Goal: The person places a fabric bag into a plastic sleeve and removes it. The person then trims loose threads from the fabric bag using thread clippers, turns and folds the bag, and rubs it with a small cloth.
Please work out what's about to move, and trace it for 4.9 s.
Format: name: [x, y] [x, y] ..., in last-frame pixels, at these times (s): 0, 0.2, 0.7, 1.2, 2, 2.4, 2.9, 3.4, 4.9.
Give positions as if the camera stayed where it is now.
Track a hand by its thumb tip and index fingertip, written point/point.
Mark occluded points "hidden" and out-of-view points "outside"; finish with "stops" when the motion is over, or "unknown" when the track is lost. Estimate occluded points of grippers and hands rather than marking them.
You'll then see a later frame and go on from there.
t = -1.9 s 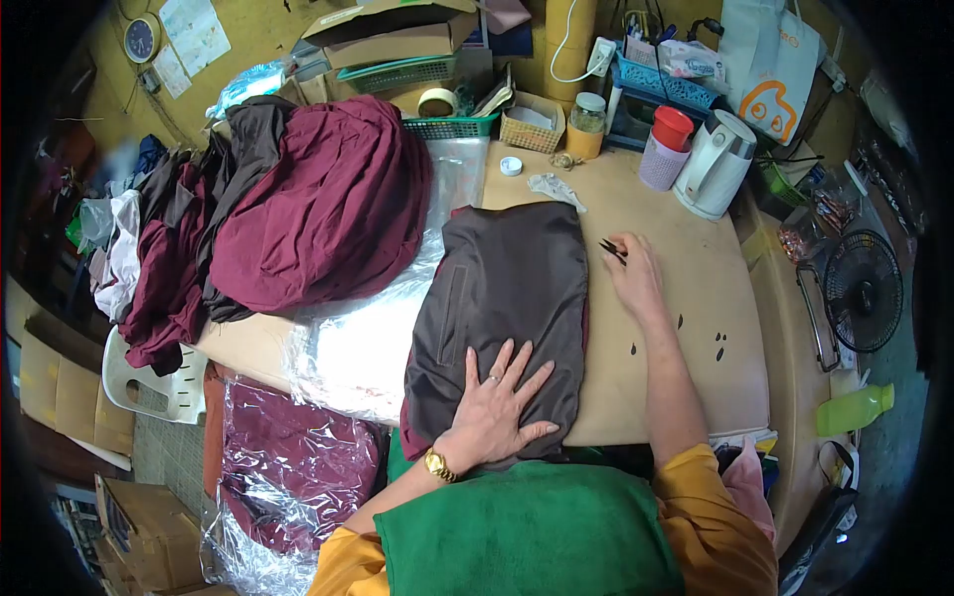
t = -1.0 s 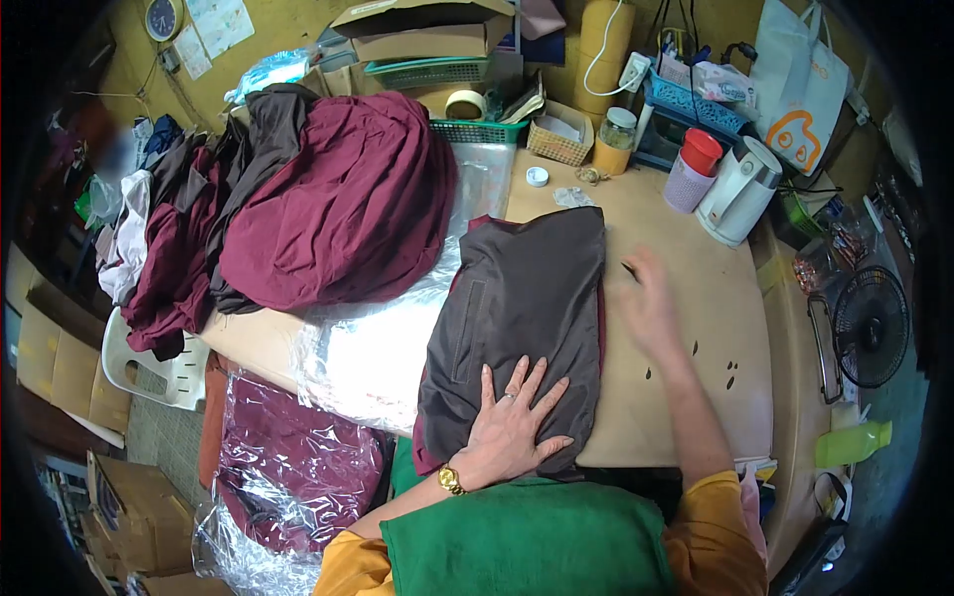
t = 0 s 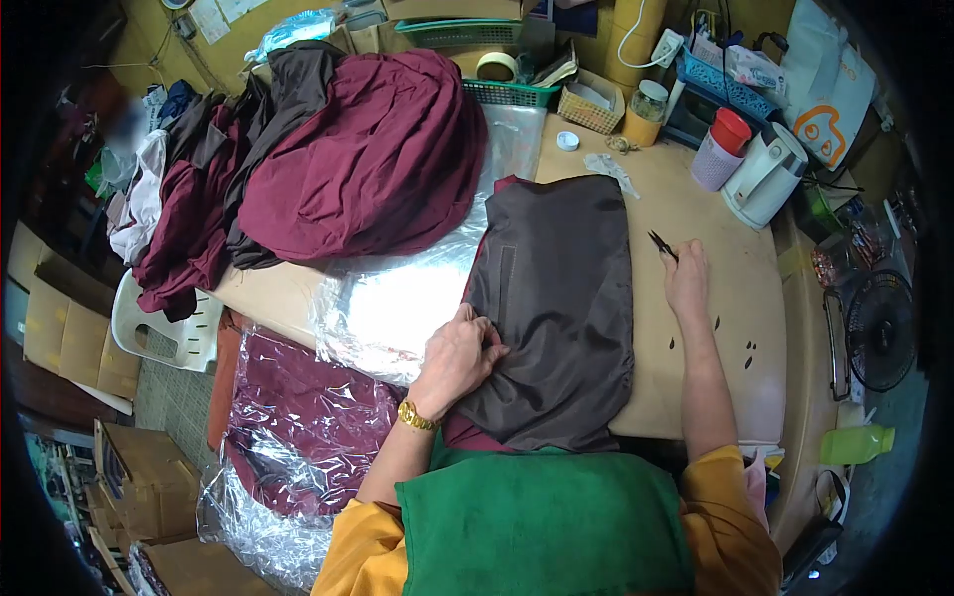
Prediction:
maroon fabric bag with dark lining: [549, 310] [549, 311] [548, 304] [552, 302] [549, 307] [549, 306] [550, 306] [541, 316] [567, 319]
black thread clippers: [665, 247] [650, 249] [531, 311] [543, 313] [553, 320] [541, 355] [536, 352] [621, 295] [686, 198]
left hand: [506, 351]/[488, 341] [496, 344]/[485, 343] [480, 333]/[474, 334] [503, 347]/[489, 343] [504, 355]/[494, 337] [508, 355]/[506, 349] [507, 352]/[499, 349] [349, 320]/[392, 348] [510, 340]/[512, 324]
right hand: [670, 257]/[677, 249] [658, 240]/[645, 237] [524, 316]/[526, 308] [530, 316]/[537, 309] [544, 323]/[549, 305] [539, 362]/[550, 344] [536, 363]/[547, 345] [610, 297]/[621, 287] [575, 285]/[599, 222]

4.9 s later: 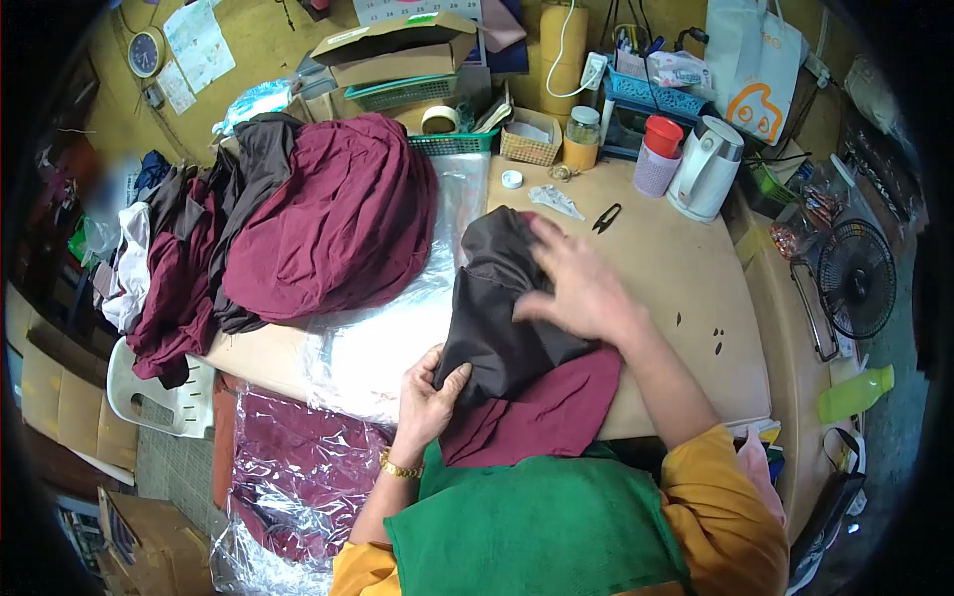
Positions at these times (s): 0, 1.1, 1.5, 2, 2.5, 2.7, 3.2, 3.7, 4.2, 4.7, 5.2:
maroon fabric bag with dark lining: [522, 340] [521, 309] [548, 288] [563, 184] [543, 304] [540, 307] [539, 309] [538, 308] [538, 306] [537, 301] [537, 297]
left hand: [471, 364]/[471, 350] [477, 420]/[477, 399] [530, 382]/[521, 328] [434, 285]/[418, 255] [530, 347]/[532, 315] [529, 355]/[513, 307] [522, 345]/[512, 309] [520, 346]/[507, 327] [519, 348]/[504, 333] stops
right hand: [523, 308]/[537, 248] [610, 224]/[602, 227] [635, 158]/[607, 151] [708, 213]/[712, 197] [622, 411]/[610, 395] [621, 413]/[624, 400] [616, 411]/[627, 401] [619, 401]/[625, 394] [621, 402]/[624, 394] [614, 401]/[629, 392] [606, 396]/[609, 376]

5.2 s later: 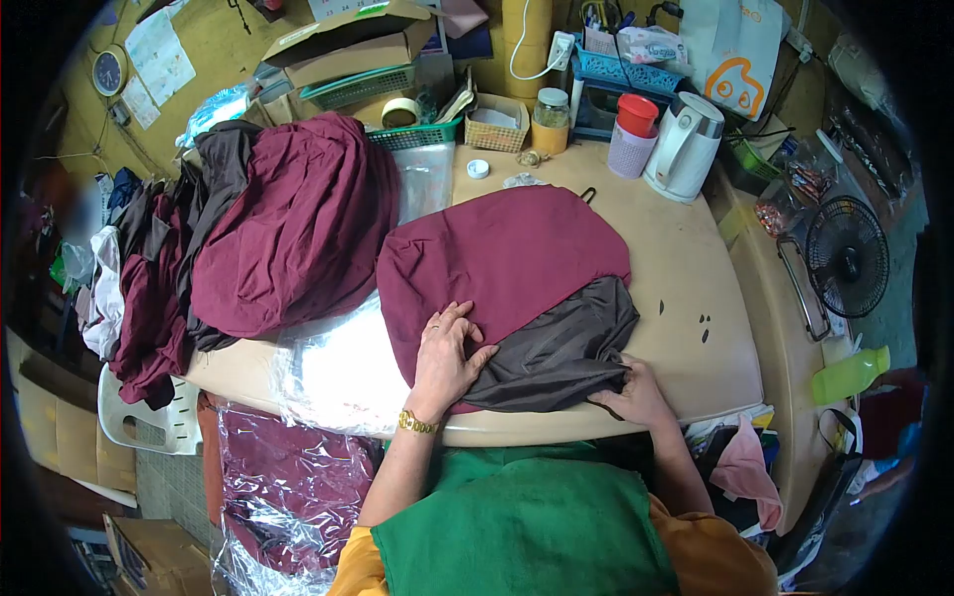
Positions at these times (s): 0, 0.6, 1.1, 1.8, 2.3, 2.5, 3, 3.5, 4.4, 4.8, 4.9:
maroon fabric bag with dark lining: [507, 295] [509, 302] [511, 313] [608, 168] [475, 290] [473, 297] [481, 285] [468, 290] [491, 338] [474, 295] [475, 293]
left hand: [491, 348]/[474, 337] [476, 328]/[474, 326] [557, 386]/[536, 382] [539, 400]/[539, 390] [491, 445]/[509, 408] [492, 396]/[493, 359] [446, 352]/[432, 351] [447, 387]/[428, 375] [369, 325]/[342, 294] [326, 253]/[315, 259] [420, 320]/[418, 320]
right hand: [586, 396]/[588, 374] [595, 387]/[599, 375] [528, 284]/[512, 278] [549, 201]/[551, 184] [495, 367]/[485, 354] [496, 337]/[496, 326] [520, 294]/[526, 263] [523, 312]/[533, 281] [638, 260]/[634, 252] [588, 179]/[586, 170] [575, 232]/[576, 232]

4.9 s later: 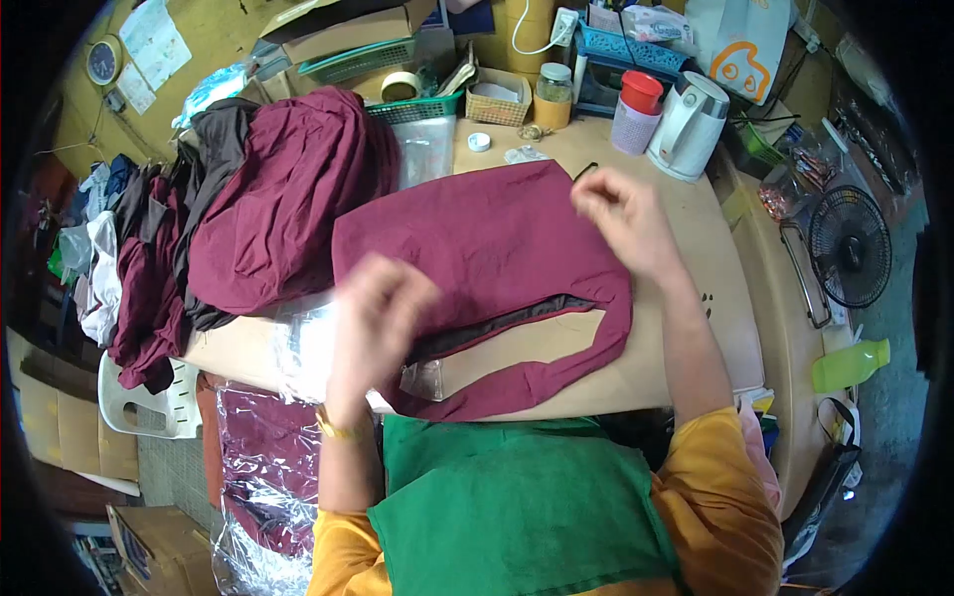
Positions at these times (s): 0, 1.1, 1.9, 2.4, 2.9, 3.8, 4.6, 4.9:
black thread clippers: [586, 173] [586, 173] [586, 173] [582, 181] [616, 212] [543, 318] [562, 310] [563, 310]
left hand: [420, 288]/[418, 289] [537, 309]/[528, 316] [532, 310]/[532, 295] [526, 304]/[522, 315] [524, 307]/[521, 318] [525, 306]/[521, 318] [531, 322]/[528, 317] [517, 311]/[513, 318]
right hand: [579, 201]/[580, 201] [578, 265]/[582, 277] [549, 288]/[554, 293] [588, 187]/[584, 175] [623, 201]/[610, 200] [548, 329]/[555, 318] [545, 315]/[555, 319] [546, 317]/[555, 317]

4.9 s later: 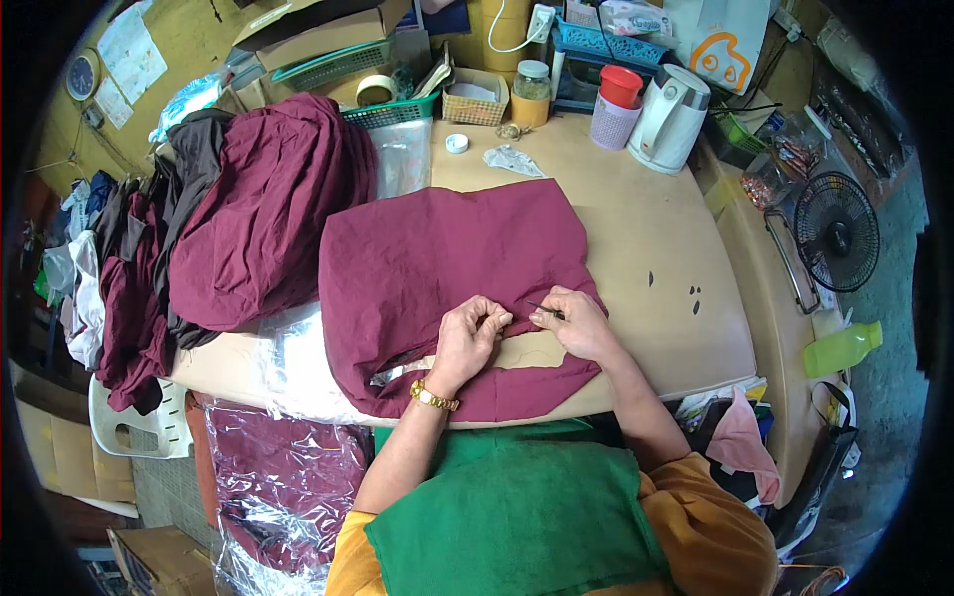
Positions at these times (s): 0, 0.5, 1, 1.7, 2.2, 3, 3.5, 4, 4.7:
maroon fabric bag with dark lining: [455, 271] [459, 270] [459, 266] [475, 287] [480, 240] [451, 264] [450, 258] [457, 270] [486, 278]
black thread clippers: [550, 311] [538, 332] [532, 326] [593, 218] stops
left hand: [503, 315]/[500, 322] [488, 300]/[488, 309] [492, 301]/[495, 307] [455, 369]/[449, 343] [280, 320]/[269, 303] [442, 383]/[423, 336] [458, 367]/[444, 312] [473, 326]/[464, 309] [475, 392]/[479, 361]
right hand: [533, 320]/[542, 318] [535, 336]/[533, 314] [534, 333]/[529, 312] [601, 222]/[607, 201] [648, 168]/[635, 156] [548, 322]/[546, 261] [485, 339]/[479, 298] [490, 376]/[478, 340] [558, 305]/[561, 291]

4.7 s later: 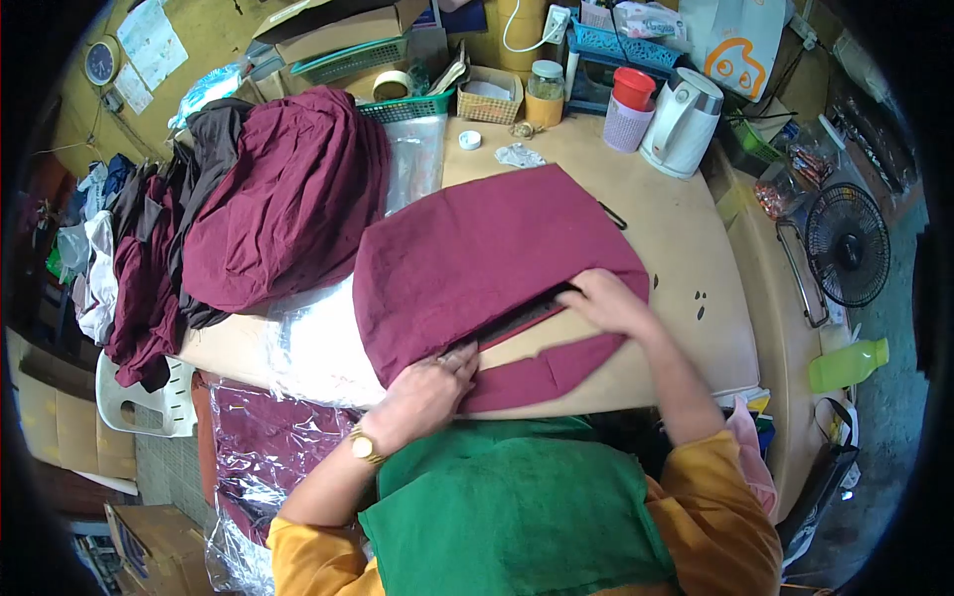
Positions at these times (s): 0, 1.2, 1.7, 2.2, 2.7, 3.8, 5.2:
maroon fabric bag with dark lining: [489, 271] [479, 276] [462, 293] [473, 207] [465, 236] [470, 233] [477, 241]
black thread clippers: [611, 215] [611, 215] [611, 215] [588, 195] [570, 180] [580, 178] hidden
left hand: [471, 383]/[477, 353] [426, 397]/[409, 392] [346, 319]/[304, 275] [439, 310]/[433, 273] [576, 359]/[543, 302] [518, 309]/[490, 307] [490, 335]/[470, 332]
right hand: [560, 302]/[564, 288] [455, 371]/[449, 369] [615, 230]/[624, 213] [586, 219]/[593, 200] [577, 159]/[586, 150] [576, 270]/[554, 266] [591, 251]/[582, 244]

